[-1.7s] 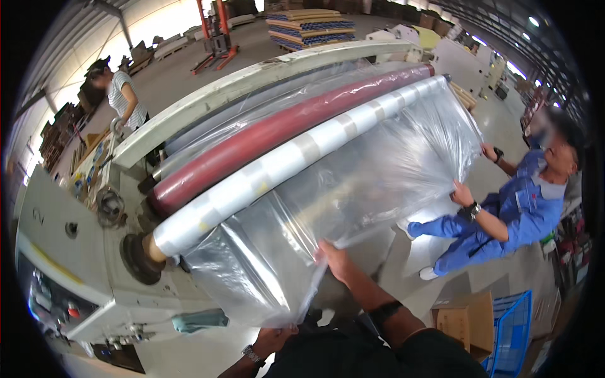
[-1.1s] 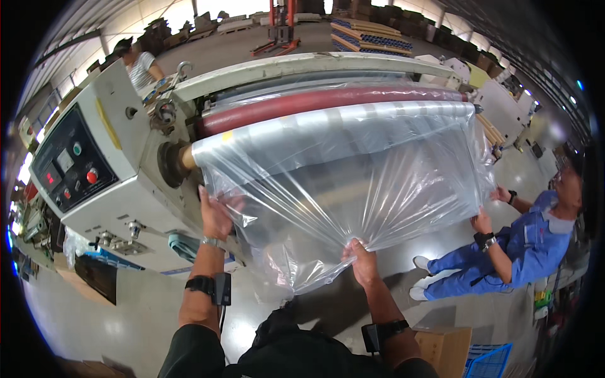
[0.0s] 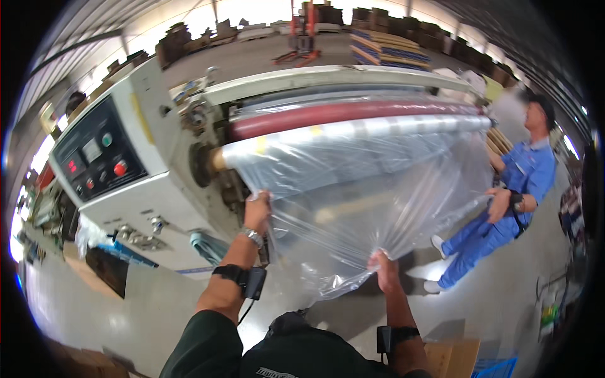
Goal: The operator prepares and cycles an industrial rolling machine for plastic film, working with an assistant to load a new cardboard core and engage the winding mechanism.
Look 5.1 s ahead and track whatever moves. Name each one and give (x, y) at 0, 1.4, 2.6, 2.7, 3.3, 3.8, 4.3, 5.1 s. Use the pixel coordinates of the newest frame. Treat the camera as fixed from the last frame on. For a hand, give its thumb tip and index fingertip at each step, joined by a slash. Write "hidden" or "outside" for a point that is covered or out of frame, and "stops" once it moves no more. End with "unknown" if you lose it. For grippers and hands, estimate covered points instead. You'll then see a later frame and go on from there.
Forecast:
clear plastic film sheet: (359, 208) (350, 201) (358, 212) (352, 218) (372, 237) (361, 231) (352, 229) (345, 211)
left hand: (265, 190)/(269, 196) (261, 181)/(264, 182) (267, 212)/(267, 219) (271, 233)/(271, 241) (322, 357)/(310, 356) (247, 235)/(261, 233) (244, 234)/(245, 239) (254, 243)/(255, 248)
right hand: (377, 252)/(375, 255) (374, 244)/(372, 250) (373, 266)/(368, 270) (378, 289)/(370, 291) (368, 317)/(366, 313) (368, 319)/(366, 321) (356, 319)/(355, 320) (354, 339)/(353, 337)

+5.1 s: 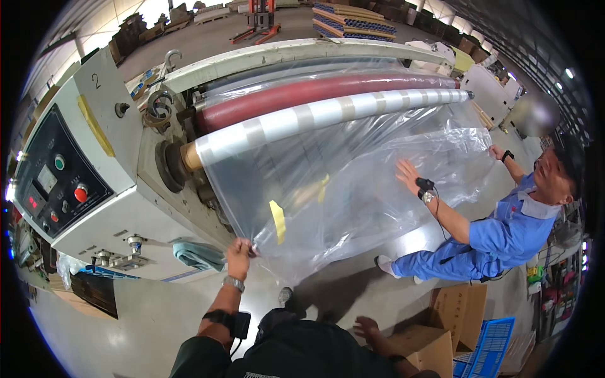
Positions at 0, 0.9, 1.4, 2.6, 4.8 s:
clear plastic film sheet: (340, 194) (343, 208) (355, 191) (345, 180) (316, 192)
left hand: (247, 240)/(249, 245) (250, 245)/(253, 250) (244, 244)/(247, 249) (255, 258)/(255, 260) (242, 299)/(242, 299)
right hand: (359, 320)/(358, 317) (320, 219)/(317, 220) (307, 220)/(306, 219) (330, 216)/(328, 214) (322, 310)/(323, 305)

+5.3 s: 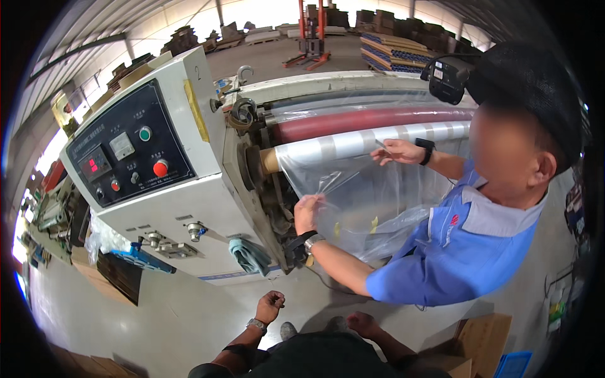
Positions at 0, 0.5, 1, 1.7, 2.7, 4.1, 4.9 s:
left hand: (281, 299)/(281, 298) (257, 313)/(257, 313) (268, 311)/(269, 310) (269, 316)/(269, 314) (270, 316)/(271, 315) (262, 314)/(262, 312) (266, 310)/(266, 308)
right hand: (346, 324)/(348, 320) (322, 332)/(325, 327) (330, 329)/(333, 325) (331, 331)/(333, 327) (332, 332)/(334, 327) (322, 330)/(323, 325) (322, 330)/(325, 324)

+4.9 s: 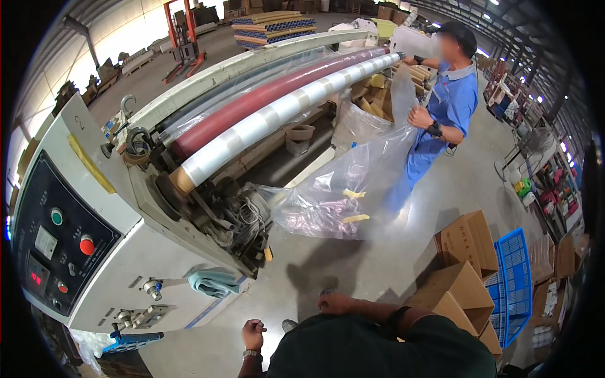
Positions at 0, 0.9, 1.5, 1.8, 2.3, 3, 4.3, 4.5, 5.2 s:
white roll of plastic film: (293, 104) (284, 116) (284, 125) (277, 139) (272, 151) (275, 148) (282, 142) stops
left hand: (261, 323)/(260, 321) (229, 155)/(215, 131) (231, 157)/(215, 141) (227, 158)/(217, 138) (210, 174)/(201, 156) (198, 155)/(196, 151) (213, 135)/(210, 138) (215, 136)/(211, 138) (231, 150)/(229, 149)
right hand: (322, 311)/(320, 305) (337, 248)/(336, 245) (300, 132)/(293, 112) (288, 125)/(277, 104) (288, 125)/(275, 102) (249, 130)/(243, 122) (225, 134)/(227, 132) (223, 134)/(226, 134) (243, 147)/(245, 142)

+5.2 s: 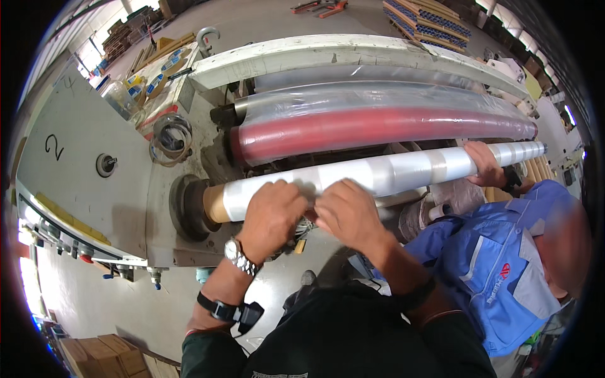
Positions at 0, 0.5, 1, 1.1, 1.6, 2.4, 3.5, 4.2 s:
white roll of plastic film: (378, 176) (387, 174) (385, 177) (382, 174) (389, 175) (424, 166) (441, 161) (573, 165)
left hand: (300, 211)/(298, 209) (300, 223)/(303, 218) (294, 235)/(294, 233) (292, 244)/(286, 240) (258, 214)/(270, 220) (237, 213)/(248, 215) (227, 222)/(245, 211) (509, 187)/(512, 190)
right hand: (319, 214)/(326, 210) (373, 193)/(355, 207) (364, 204)/(362, 205) (362, 204)/(361, 206) (366, 203)/(362, 203) (356, 200)/(350, 202) (362, 191)/(356, 192) (451, 238)/(448, 224)

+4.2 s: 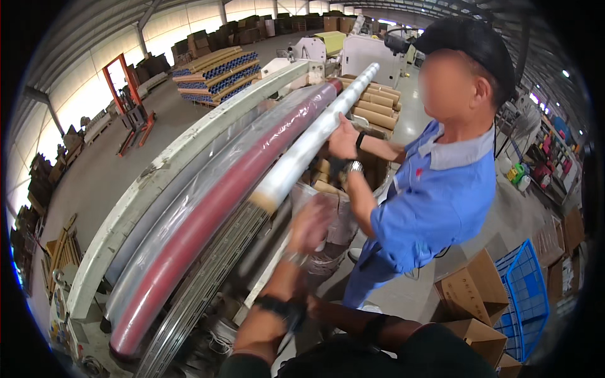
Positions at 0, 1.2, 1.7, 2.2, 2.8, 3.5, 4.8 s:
long brown cardboard core: hidden (370, 103) (370, 103) (370, 103) (377, 92) (443, 104) (396, 85)
left hand: (312, 203)/(324, 196) (309, 150)/(301, 138) (286, 158)/(276, 155) (305, 137)/(294, 136) (392, 124)/(386, 121) (392, 105)/(394, 107) (386, 96)/(374, 97)
right hand: (299, 298)/(286, 290) (387, 195)/(384, 197) (399, 148)/(398, 147) (394, 122)/(398, 123) (395, 113)/(396, 116) (511, 143)/(509, 144) unknown

